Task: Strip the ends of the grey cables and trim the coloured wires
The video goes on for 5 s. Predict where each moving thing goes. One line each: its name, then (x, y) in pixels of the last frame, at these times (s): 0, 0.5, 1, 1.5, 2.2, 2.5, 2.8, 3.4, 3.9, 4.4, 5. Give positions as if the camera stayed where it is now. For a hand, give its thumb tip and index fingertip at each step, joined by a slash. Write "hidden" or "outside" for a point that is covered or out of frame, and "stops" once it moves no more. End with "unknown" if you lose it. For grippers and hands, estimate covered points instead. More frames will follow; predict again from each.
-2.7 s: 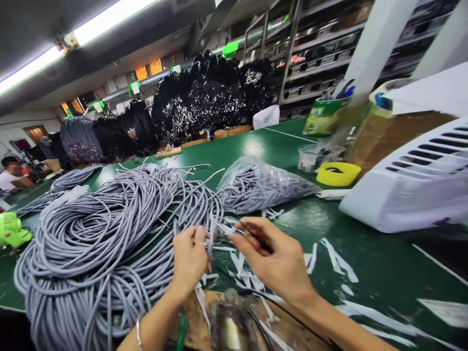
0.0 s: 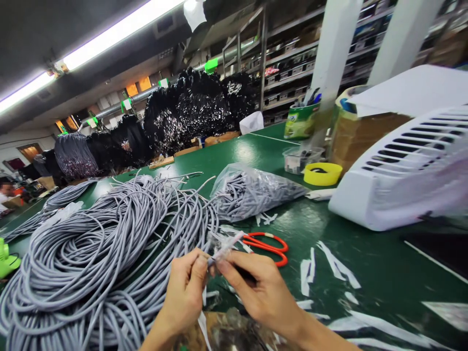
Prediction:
grey cable with coloured inner wires: (209, 261) (217, 268) (211, 266) (191, 255) (207, 253) (218, 266) (221, 259) (212, 258) (214, 259) stops
thin dark metal pick: (246, 275) (257, 276) hidden hidden (292, 328) (279, 308) (268, 291) (252, 267) (251, 270) (256, 271) (262, 272)
left hand: (205, 253)/(206, 278) (213, 265)/(215, 281) (223, 257)/(214, 266) (195, 236)/(193, 253) (211, 253)/(210, 269) (218, 258)/(213, 284) (228, 260)/(224, 274) (212, 256)/(212, 274) (211, 254)/(211, 275) (211, 259)/(216, 275) (207, 264)/(214, 272)
right hand: (216, 258)/(220, 285) (230, 261)/(230, 286) (228, 304)/(223, 320) (254, 302)/(252, 295) (238, 289)/(244, 279) (218, 262)/(222, 265) (227, 252)/(231, 269) (223, 252)/(223, 261) (228, 252)/(229, 266) (229, 240)/(228, 253) (233, 257)/(226, 248)

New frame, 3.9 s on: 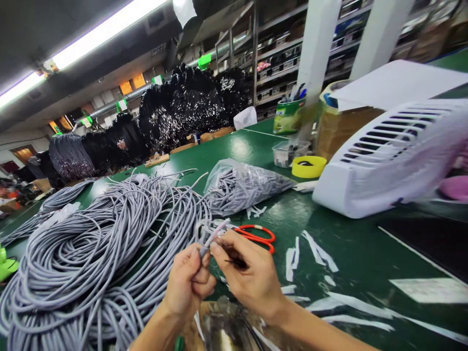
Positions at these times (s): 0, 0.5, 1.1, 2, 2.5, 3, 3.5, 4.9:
grey cable with coloured inner wires: (203, 252) (203, 255) (201, 254) (222, 257) (208, 259) (210, 255) (218, 261) (205, 263)
thin dark metal pick: (235, 259) (239, 260) (244, 260) (233, 271) hidden hidden hidden hidden
left hand: (198, 246)/(200, 266) (198, 251)/(204, 266) (195, 256)/(202, 264) (222, 272)/(220, 275) (211, 255)/(211, 263) (212, 249)/(213, 258) (222, 259)/(208, 270) (205, 264)/(208, 259)
right hand: (215, 244)/(216, 257) (216, 233)/(216, 246) (218, 249)/(212, 241) (225, 249)/(225, 266) (218, 293)/(220, 305) (213, 285)/(215, 299) (252, 259)/(254, 259) (213, 274)/(198, 262)

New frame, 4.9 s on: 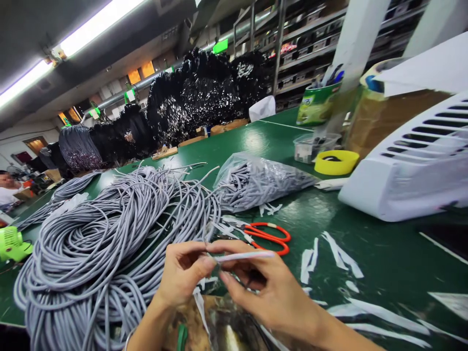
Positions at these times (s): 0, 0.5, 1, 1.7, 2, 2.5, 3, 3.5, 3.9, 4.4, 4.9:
grey cable with coloured inner wires: (214, 259) (197, 251) (192, 244) (194, 251) (191, 252) (192, 252) (190, 253) (176, 247) (185, 250) (189, 251) (195, 256)
thin dark metal pick: hidden (248, 305) (249, 296) (249, 285) (254, 300) (246, 274) (255, 266) hidden hidden hidden (248, 265)
left hand: (215, 261)/(217, 255) (197, 247)/(201, 250) (193, 241)/(198, 247) (212, 253)/(208, 258) (208, 247)/(204, 259) (208, 246)/(207, 255) (204, 247)/(206, 256) (194, 244)/(192, 259) (194, 243)/(192, 263) (198, 246)/(195, 266) (203, 249)/(203, 267)
right hand: (222, 270)/(207, 258) (236, 281)/(217, 287) (248, 259)/(239, 257) (220, 261)/(226, 272) (217, 280)/(230, 297) (212, 257)/(219, 251) (223, 246)/(217, 255) (239, 218)/(246, 237) (224, 242)/(221, 247) (273, 234)/(262, 248) (219, 250)/(219, 264)

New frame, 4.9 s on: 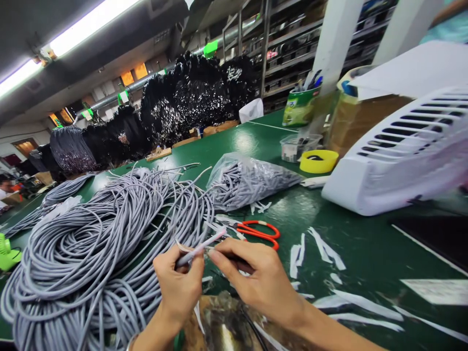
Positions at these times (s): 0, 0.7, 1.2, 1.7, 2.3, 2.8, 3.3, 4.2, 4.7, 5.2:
grey cable with coloured inner wires: (189, 256) (192, 256) (197, 252) (207, 254) (208, 260) (210, 263) (193, 244) (189, 245) (196, 245) (210, 257)
thin dark metal pick: (240, 263) (232, 246) (235, 241) (237, 237) hidden hidden hidden hidden hidden hidden
left hand: (197, 250)/(197, 267) (204, 248)/(204, 263) (216, 271)/(214, 267) (208, 249)/(218, 243) (209, 258)/(218, 264) (207, 263)/(217, 263) (191, 247)/(198, 241) (190, 246)/(199, 245) (194, 248)/(200, 243) (211, 258)/(218, 248)
right hand: (212, 250)/(212, 264) (200, 242)/(202, 233) (193, 229)/(200, 242) (209, 234)/(207, 236) (206, 236)/(234, 258) (204, 232)/(227, 258) (206, 246)/(213, 271) (206, 244)/(224, 269) (203, 248)/(220, 273) (236, 206)/(252, 234)

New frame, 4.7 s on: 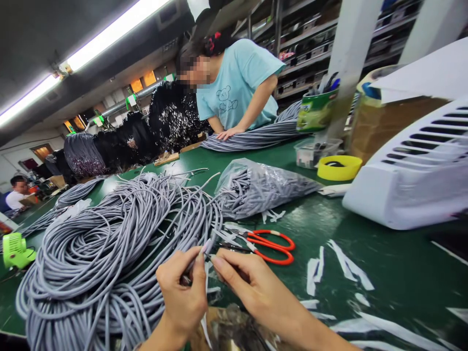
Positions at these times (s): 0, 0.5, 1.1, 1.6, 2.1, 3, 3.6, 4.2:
grey cable with coloured inner wires: (202, 253) (217, 266) (219, 276) (209, 280) (209, 260) (203, 259) (194, 258) (204, 265)
thin dark metal pick: hidden hidden hidden (248, 238) (270, 254) hidden hidden hidden
left hand: (200, 256)/(207, 251) (217, 268)/(225, 257) (219, 272)/(226, 274) (227, 281)/(230, 281) (210, 263)/(217, 260) (205, 261)/(210, 245) (194, 263)/(203, 288) (206, 268)/(221, 285)
right hand: (209, 256)/(226, 284) (244, 215)/(261, 244) (213, 252)/(239, 270) (221, 235)/(246, 259) (230, 245)/(249, 269) (230, 246)/(225, 250) (214, 255)/(207, 257) (221, 247)/(218, 261)

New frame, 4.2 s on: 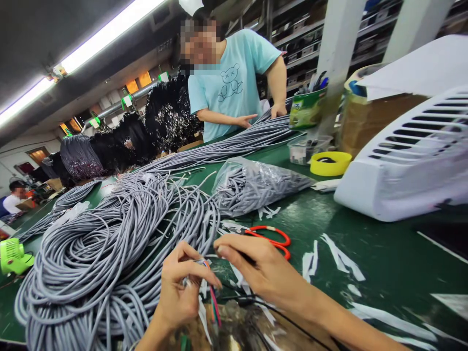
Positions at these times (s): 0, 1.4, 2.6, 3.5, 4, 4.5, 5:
grey cable with coloured inner wires: (203, 263) (197, 255) (212, 264) (199, 260) (195, 257) (189, 249) (182, 240)
red-handled scissors: (264, 238) (264, 238) (264, 238) (264, 238) (264, 238) (258, 239) (254, 239)
small black snips: (245, 256) (240, 264) (246, 250) (244, 258) (247, 260) (241, 229) (245, 263)
left hand: (205, 266)/(219, 283) (204, 255)/(207, 262) (218, 263)/(213, 267) (204, 255)/(206, 266) (201, 253)/(202, 259) (193, 256)/(187, 250) (187, 246)/(180, 233)
right hand: (218, 245)/(216, 259) (210, 255)/(213, 271) (215, 251)/(213, 257) (207, 253)/(214, 268) (208, 254)/(213, 265) (226, 232)/(234, 234) (245, 232)/(246, 225)

